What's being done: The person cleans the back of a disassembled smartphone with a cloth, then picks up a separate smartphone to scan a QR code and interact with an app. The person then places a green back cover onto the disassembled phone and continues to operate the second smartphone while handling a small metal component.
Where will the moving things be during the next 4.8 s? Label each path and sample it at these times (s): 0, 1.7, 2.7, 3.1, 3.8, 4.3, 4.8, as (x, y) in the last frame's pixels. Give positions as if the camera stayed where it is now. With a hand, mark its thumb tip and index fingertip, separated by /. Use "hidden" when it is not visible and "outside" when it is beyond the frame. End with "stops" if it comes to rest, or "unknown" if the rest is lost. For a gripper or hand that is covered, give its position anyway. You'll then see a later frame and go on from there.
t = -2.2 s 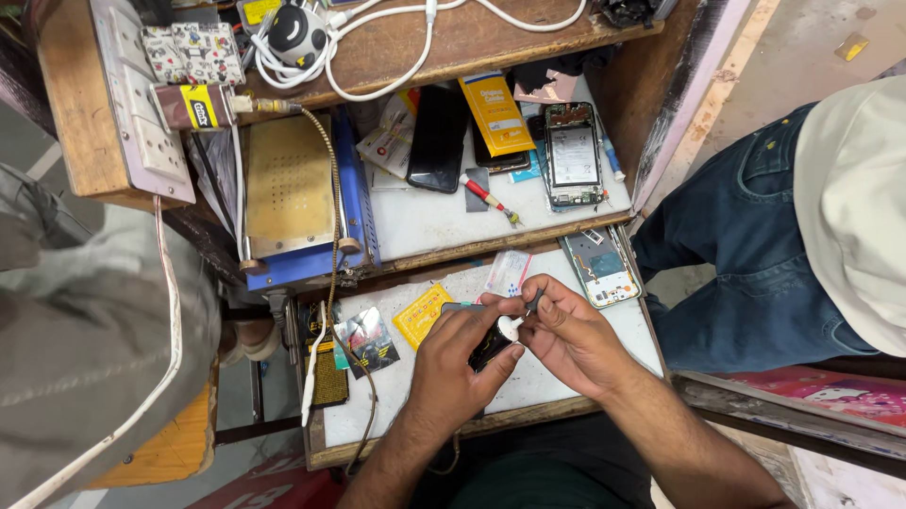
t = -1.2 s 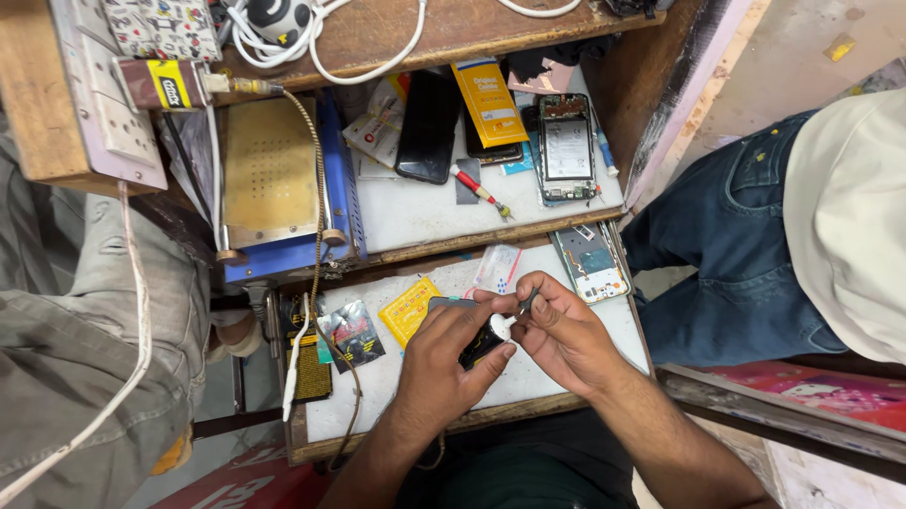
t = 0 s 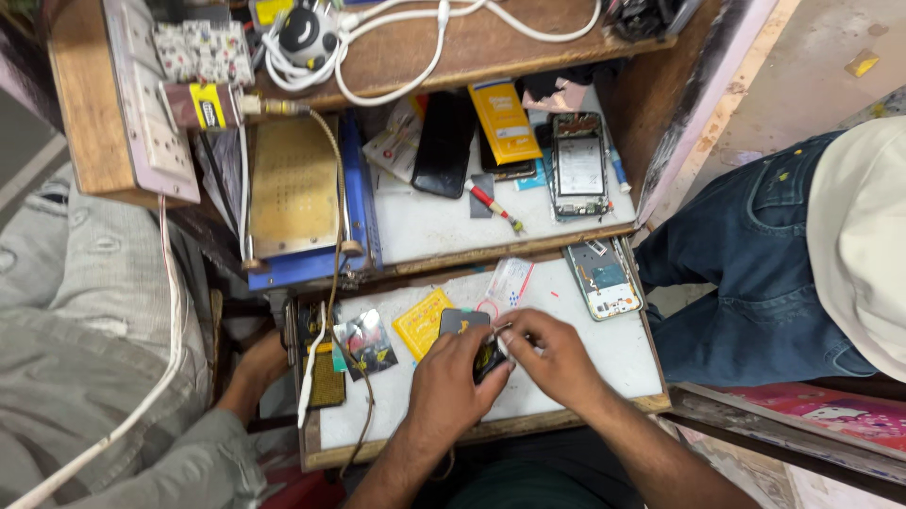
black and yellow glue tube: (488, 356) (424, 212) stops
small metal phone component: (529, 339) hidden (495, 307) (497, 297) stops
left hand: (509, 370)/(492, 332) (430, 392)/(428, 378) (500, 317)/(486, 298) (494, 312)/(485, 296) (493, 316)/(486, 300) (484, 318)/(478, 299) (492, 317)/(485, 297)
right hand: (507, 339)/(507, 340) (629, 168)/(610, 161) (531, 339)/(513, 301) (522, 338)/(510, 304) (593, 389)/(555, 368) (718, 231)/(700, 185) (522, 333)/(520, 309)

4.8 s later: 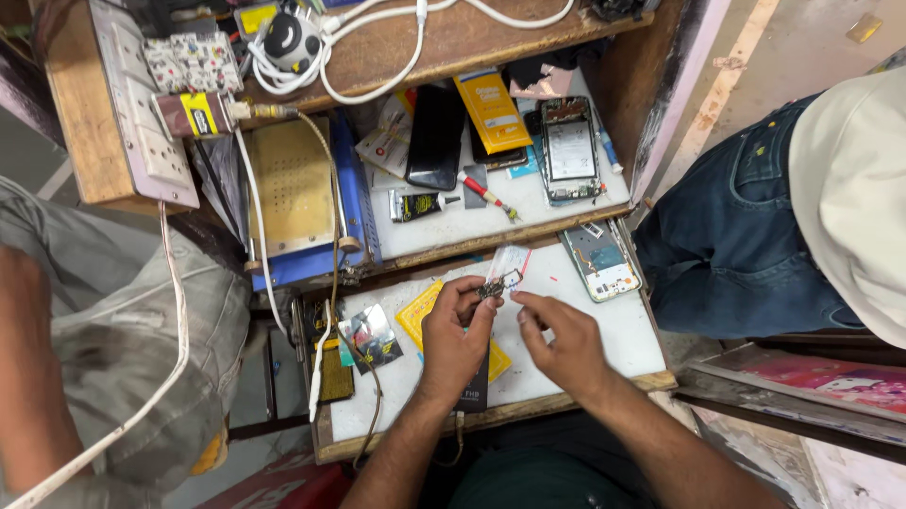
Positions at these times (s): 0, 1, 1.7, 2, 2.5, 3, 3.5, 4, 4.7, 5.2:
small metal phone component: (500, 284) (512, 286) (535, 313) (546, 325) stops
smartphone with HD printed screen film: (474, 385) (474, 385) (474, 385) (474, 385) (458, 344) (466, 361) (428, 357) (499, 403) (485, 377) (442, 361)
left hand: (492, 303)/(483, 285) (489, 293)/(493, 298) (469, 321)/(429, 283) (419, 366)/(398, 339) (477, 380)/(434, 341) (464, 390)/(457, 375) (419, 375)/(420, 362) (476, 388)/(469, 372) (459, 385)/(460, 371) (408, 371)/(413, 352)
right hand: (522, 316)/(518, 293) (525, 295)/(525, 291) (593, 263)/(596, 277) (635, 282)/(628, 280) (499, 387)/(492, 366) (520, 351)/(524, 307) (557, 350)/(550, 334) (497, 406)/(482, 378) (493, 383)/(491, 389) (599, 322)/(561, 318)

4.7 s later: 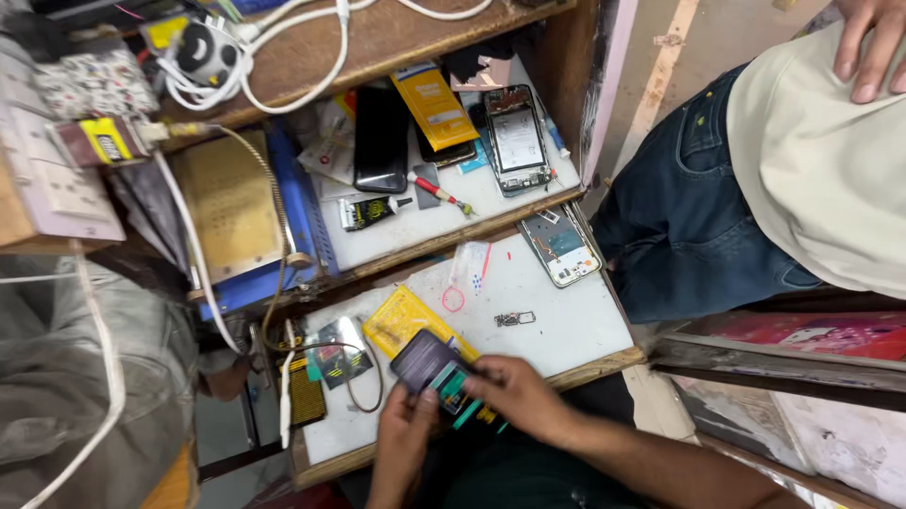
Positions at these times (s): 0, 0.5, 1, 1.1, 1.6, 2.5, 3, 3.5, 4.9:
smartphone with HD printed screen film: (446, 382) (403, 381) (410, 380) (412, 378) (439, 382) (432, 381) (431, 398) (399, 401) (470, 426)
left hand: (434, 388)/(435, 374) (379, 382)/(384, 361) (387, 371)/(388, 349) (390, 366)/(390, 344) (439, 371)/(438, 345) (439, 360)/(434, 352) (424, 380)/(419, 364) (382, 376)/(375, 359) (458, 388)/(450, 374)
right hand: (468, 381)/(467, 387) (565, 307)/(529, 307) (553, 303)/(525, 296) (550, 301)/(526, 287) (453, 348)/(444, 333) (457, 346)/(448, 340) (445, 352)/(435, 332) (530, 308)/(525, 288) (471, 369)/(463, 374)

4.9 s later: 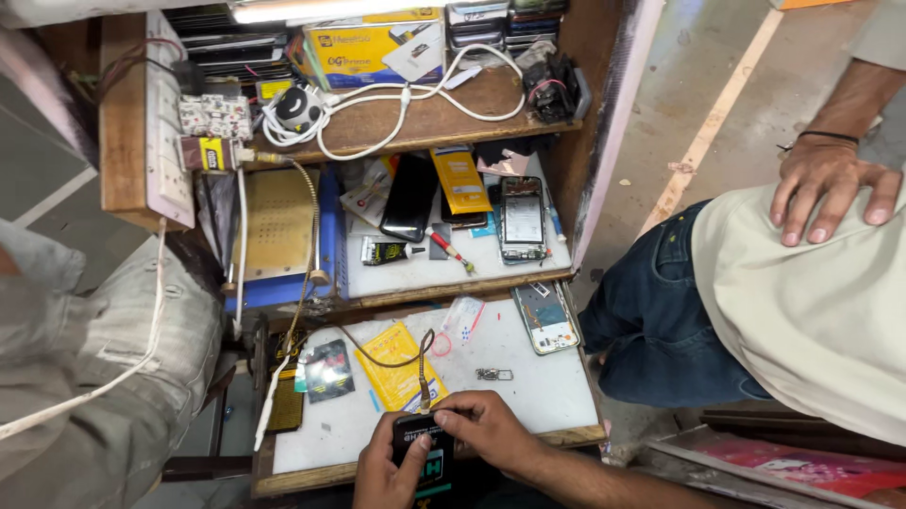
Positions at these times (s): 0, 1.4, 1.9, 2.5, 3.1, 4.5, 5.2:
smartphone with HD printed screen film: (425, 457) (379, 465) (407, 469) (377, 449) hidden (413, 432) (448, 390)
left hand: (425, 435)/(420, 421) (378, 445)/(374, 434) (406, 449)/(403, 436) (375, 419)/(376, 406) (239, 494)/(227, 470) (396, 404)/(392, 397) (443, 485)/(448, 476)
right hand: (441, 419)/(432, 423) (503, 400)/(503, 366) (424, 448)/(425, 434) (536, 380)/(535, 304) (495, 383)/(490, 361) (425, 416)/(417, 402) (468, 378)/(484, 325)

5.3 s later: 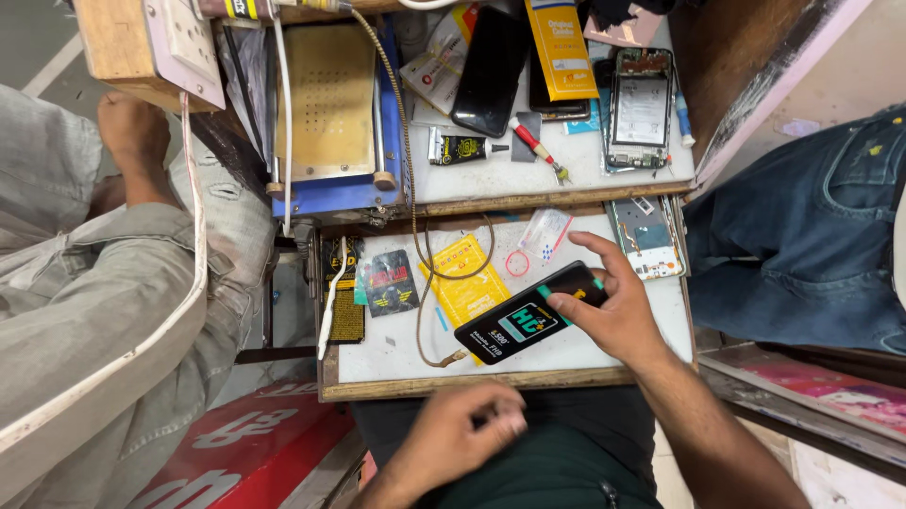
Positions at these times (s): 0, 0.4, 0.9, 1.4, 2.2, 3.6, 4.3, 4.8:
smartphone with HD printed screen film: (529, 314) (499, 319) (491, 319) (502, 315) (516, 320) (482, 320) (500, 316) (510, 307)
left hand: (518, 417)/(511, 402) (504, 328)/(498, 294) (496, 324)/(493, 300) (471, 309)/(474, 299) (431, 297)/(426, 282) (475, 333)/(477, 311) (483, 272)/(470, 245) (498, 279)/(501, 266)
right hand: (551, 304)/(569, 238) (532, 306)/(520, 242) (532, 312)/(517, 284) (520, 328)/(508, 306) (534, 332)/(520, 313) (521, 318)/(498, 309) (535, 302)/(483, 305) (547, 292)/(502, 293)

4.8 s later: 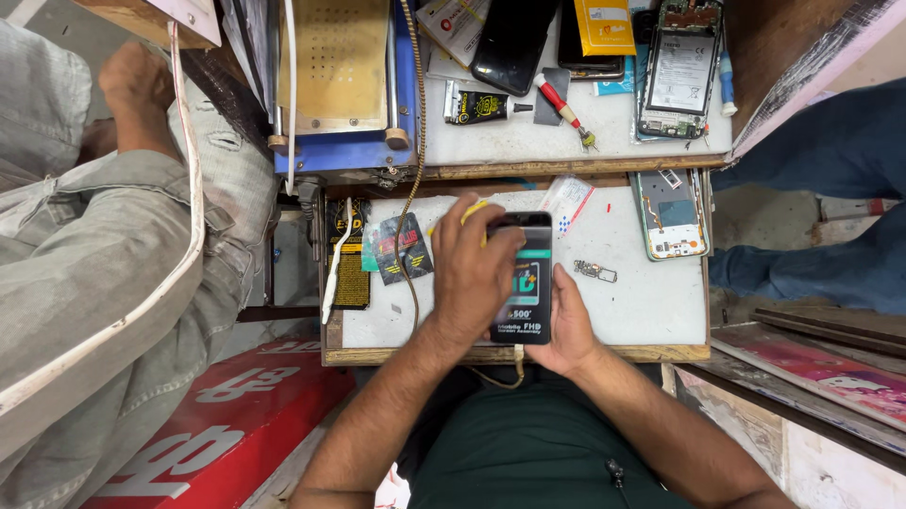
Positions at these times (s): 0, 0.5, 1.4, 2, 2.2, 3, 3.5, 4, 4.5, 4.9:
smartphone with HD printed screen film: (521, 279) (552, 248) (542, 263) (532, 357) (541, 356) (495, 331) (460, 309) (490, 309) (504, 304) (416, 149)
red rubber band: (534, 233) (534, 233) (534, 233) (534, 233) (534, 233) (534, 233) (534, 242) (523, 268) (582, 276) (540, 268)
left hand: (512, 249)/(516, 235) (515, 367)/(518, 357) (512, 300)/(487, 268) (516, 357)/(510, 341) (508, 364)/(501, 342) (495, 327)/(496, 308) (452, 283)/(450, 261) (492, 279)/(493, 256) (507, 268)/(505, 240) (379, 113)/(372, 86)
right hand: (559, 264)/(513, 263) (597, 232)/(534, 220) (594, 260)/(522, 242) (537, 367)/(531, 322) (539, 369)/(540, 343) (503, 320)/(501, 314) (532, 250)/(537, 243) (518, 267)/(509, 270) (622, 268)/(573, 237) (626, 332)/(613, 338)

